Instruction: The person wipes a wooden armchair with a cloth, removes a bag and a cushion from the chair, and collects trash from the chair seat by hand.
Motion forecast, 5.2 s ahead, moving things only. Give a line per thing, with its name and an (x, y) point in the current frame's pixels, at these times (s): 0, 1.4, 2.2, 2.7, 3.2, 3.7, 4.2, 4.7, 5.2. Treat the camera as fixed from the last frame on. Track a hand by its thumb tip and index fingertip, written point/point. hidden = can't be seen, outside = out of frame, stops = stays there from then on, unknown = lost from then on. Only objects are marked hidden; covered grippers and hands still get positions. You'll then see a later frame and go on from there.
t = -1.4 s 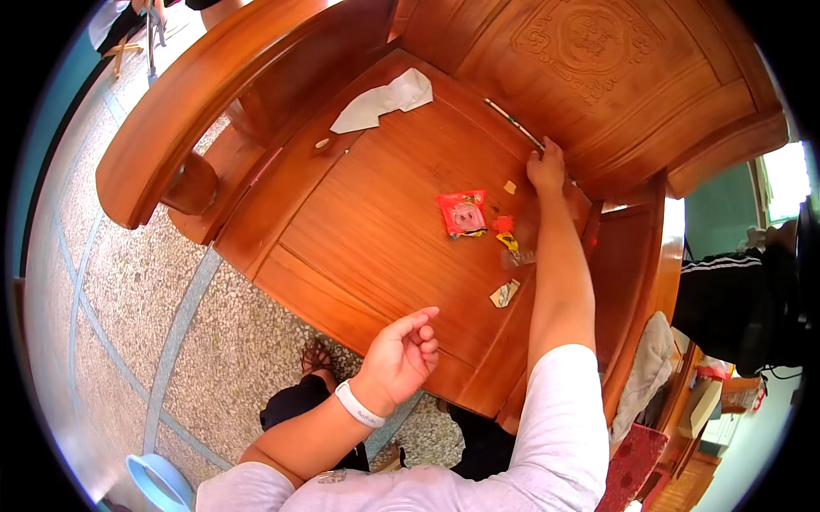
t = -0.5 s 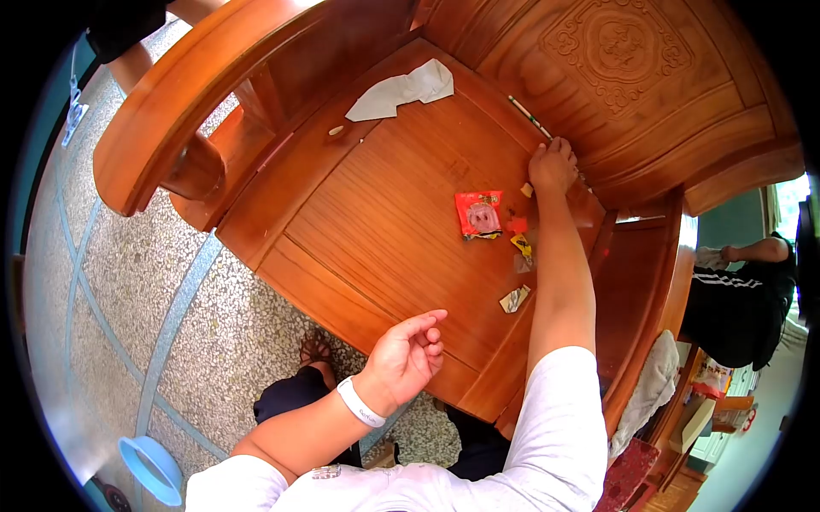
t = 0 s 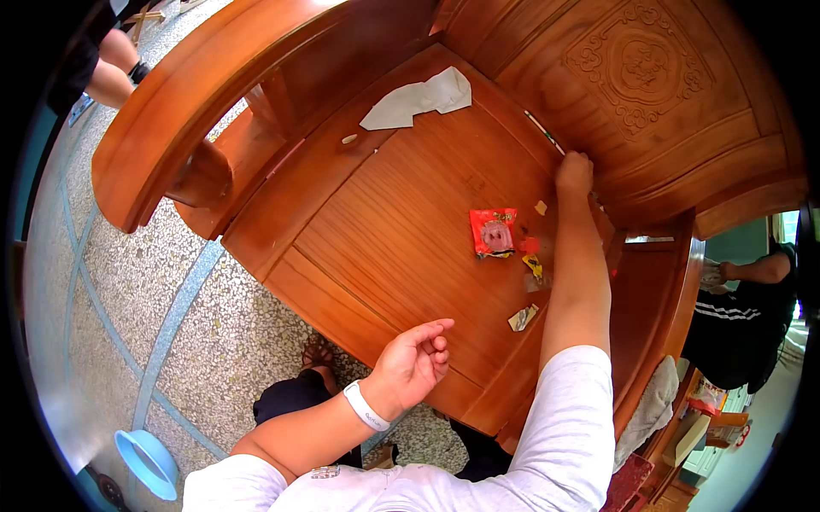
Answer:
wrapped disposable chopsticks: (555, 143) (563, 146) (500, 157) (500, 144) (580, 247) (520, 242) (488, 285) (402, 220) (402, 220)
small red pig-shaped toy: (529, 244) (529, 244) (529, 244) (529, 244) (529, 244) (529, 244) (529, 244) (529, 244) (450, 182)
cream and white paper scrap: (523, 317) (523, 317) (523, 317) (523, 317) (523, 317) (523, 317) (452, 303) (399, 260) (399, 260)
left hand: (435, 326)/(447, 322) (433, 327)/(446, 324) (427, 335)/(438, 331) (433, 347)/(443, 341) (435, 356)/(446, 350) (408, 356)/(419, 345) (363, 345)/(371, 326) (374, 334)/(387, 318) (369, 325)/(384, 314)
right hand: (568, 162)/(569, 161) (574, 166)/(574, 166) (563, 177)/(564, 176) (520, 182)/(523, 173) (567, 269)/(572, 268) (513, 284)/(517, 276) (467, 317)/(470, 314) (482, 261)/(484, 256) (435, 199)/(443, 185)

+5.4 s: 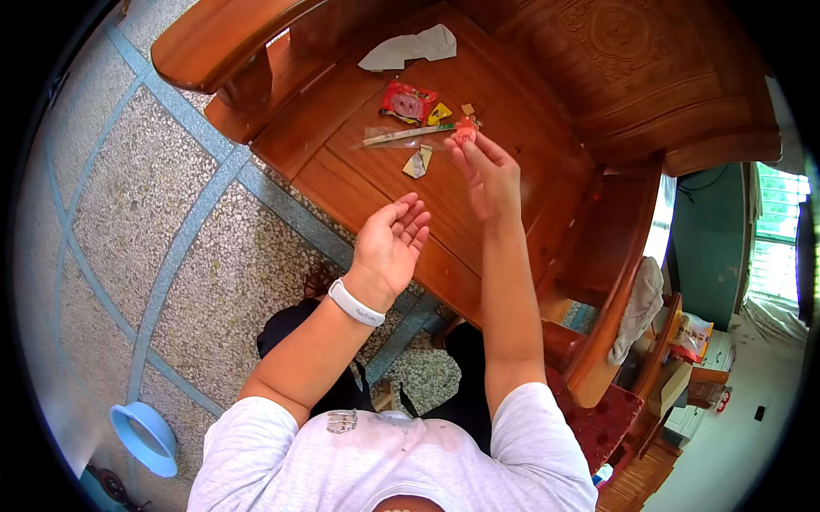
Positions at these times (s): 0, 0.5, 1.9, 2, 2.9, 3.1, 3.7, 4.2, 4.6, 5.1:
small red pig-shaped toy: (465, 131) (462, 180) (460, 234) (459, 240) (557, 219) (595, 234) (641, 280) (657, 283) hidden hidden
left hand: (403, 204)/(413, 197) (407, 221)/(418, 211) (452, 226)/(459, 232) (457, 229)/(462, 234) (449, 241)/(431, 204) (441, 244)/(429, 210) (413, 245)/(412, 214) (427, 248)/(434, 225) (428, 248)/(435, 226) (441, 228)/(448, 218)
right hand: (469, 141)/(465, 130) (468, 204)/(462, 191) (489, 230)/(470, 237) (483, 236)/(468, 241) (569, 248)/(575, 224) (604, 276)/(617, 255) (651, 325)/(660, 311) (672, 334)/(679, 316) (689, 335)/(703, 317) (518, 221)/(525, 212)

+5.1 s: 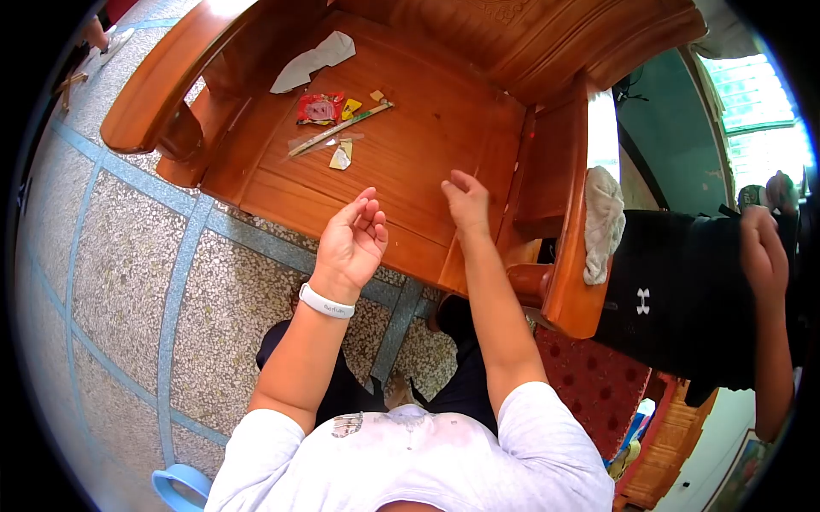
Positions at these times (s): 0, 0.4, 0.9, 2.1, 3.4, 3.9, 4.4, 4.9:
left hand: (362, 200)/(369, 190) (379, 196)/(387, 189) (389, 195)/(397, 191) (385, 200)/(393, 196) (388, 198)/(397, 195) (387, 209)/(395, 206) (383, 207)/(392, 203) (375, 208)/(384, 200)
right hand: (451, 177)/(457, 168) (486, 140)/(491, 133) (515, 126)/(520, 110) (493, 115)/(491, 111) (514, 119)/(515, 117) (520, 146)/(522, 137) (503, 157)/(504, 150) (511, 183)/(515, 176)

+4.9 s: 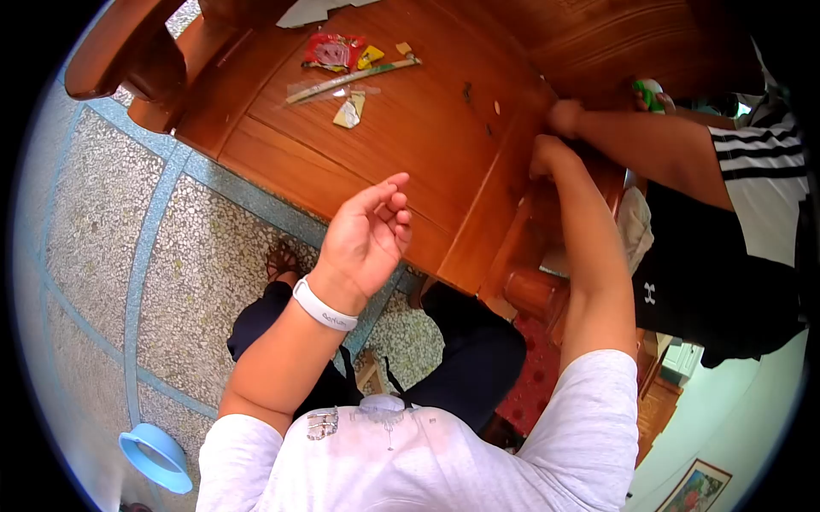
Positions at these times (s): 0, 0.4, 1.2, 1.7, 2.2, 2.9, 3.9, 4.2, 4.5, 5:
left hand: (388, 187)/(400, 179) (367, 195)/(379, 186) (330, 205)/(344, 186) (282, 193)/(290, 182) (236, 219)/(235, 230) (211, 104)/(209, 88) (274, 25)/(282, 14) (268, 28)/(279, 15) (262, 32)/(266, 24) (236, 49)/(238, 43)
right hand: (533, 177)/(538, 170) (517, 195)/(516, 186) (506, 180)/(508, 184) (576, 371)/(599, 341) (583, 430)/(586, 427) (345, 309)/(339, 307) stops

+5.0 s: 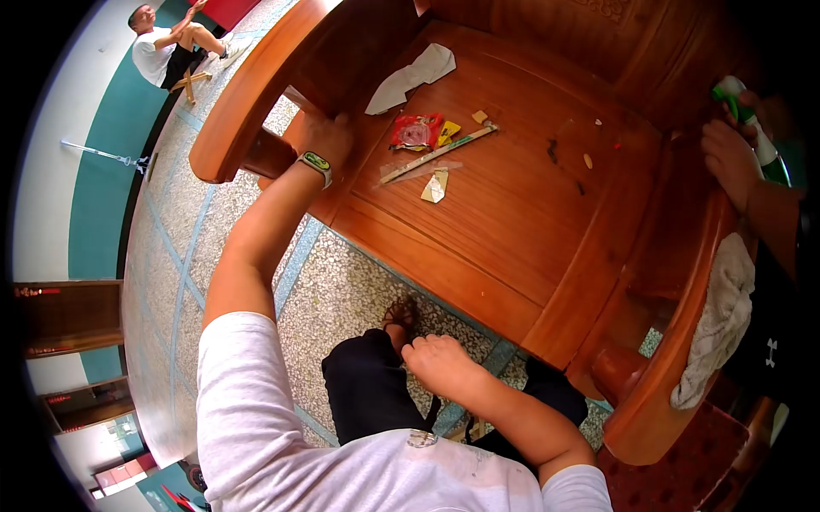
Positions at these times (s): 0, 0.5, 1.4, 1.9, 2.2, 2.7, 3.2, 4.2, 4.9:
white paper tissue: (410, 78) (410, 78) (428, 69) (424, 74) (391, 79) (399, 99) (484, 128) (478, 132) (478, 132)
left hand: (336, 132)/(337, 126) (340, 140)/(344, 129) (406, 94)/(408, 83) (397, 103)/(392, 88) (382, 114)/(389, 104) (383, 129)/(386, 109) (443, 153)/(434, 134) (340, 179)/(330, 178) (446, 239)/(443, 213)
right hand: (418, 361)/(418, 359) (425, 368)/(424, 366) (422, 368)/(420, 363) (422, 371)/(422, 367) (425, 369)/(424, 365) (429, 374)/(427, 368) stops

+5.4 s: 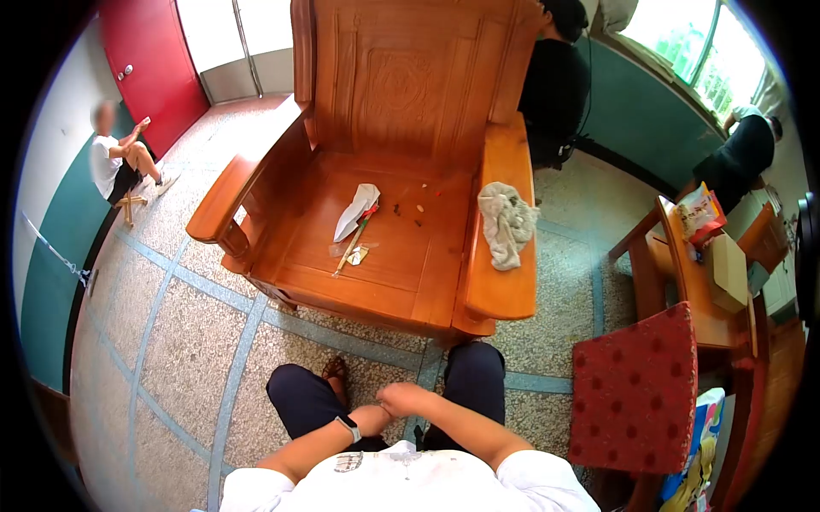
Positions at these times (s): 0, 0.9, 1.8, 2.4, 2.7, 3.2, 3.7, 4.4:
left hand: (385, 424)/(386, 423) (401, 448)/(394, 442) (390, 455)/(393, 450) (392, 448)/(392, 442) (396, 448)/(395, 445) (366, 382)/(371, 383) (191, 245)/(202, 235) (397, 464)/(401, 455)
right hand: (385, 404)/(383, 402) (484, 383)/(490, 364) (469, 377)/(481, 353) (473, 377)/(485, 355) (470, 377)/(482, 355) (520, 387)/(514, 387) (601, 269)/(590, 263) (458, 386)/(460, 370)

